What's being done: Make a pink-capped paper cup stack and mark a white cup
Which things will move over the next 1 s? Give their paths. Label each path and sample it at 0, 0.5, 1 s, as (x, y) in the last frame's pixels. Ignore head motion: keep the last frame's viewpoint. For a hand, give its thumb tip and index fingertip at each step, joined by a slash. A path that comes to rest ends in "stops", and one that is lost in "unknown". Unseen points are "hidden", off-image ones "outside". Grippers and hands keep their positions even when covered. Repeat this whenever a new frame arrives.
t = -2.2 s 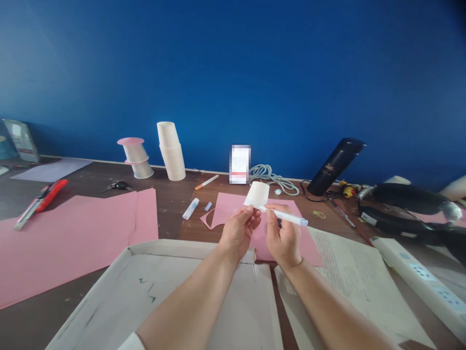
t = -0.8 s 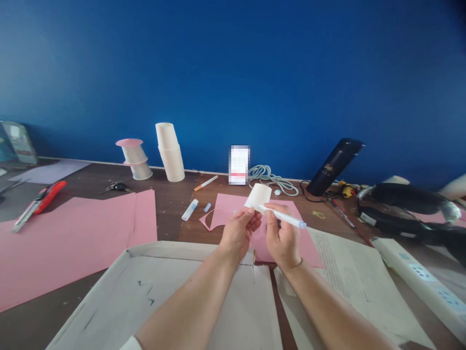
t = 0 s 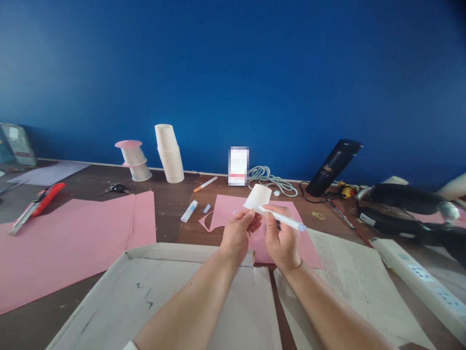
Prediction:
left hand: (257, 210)/(258, 211) (252, 209)/(253, 210) (248, 209)/(248, 209)

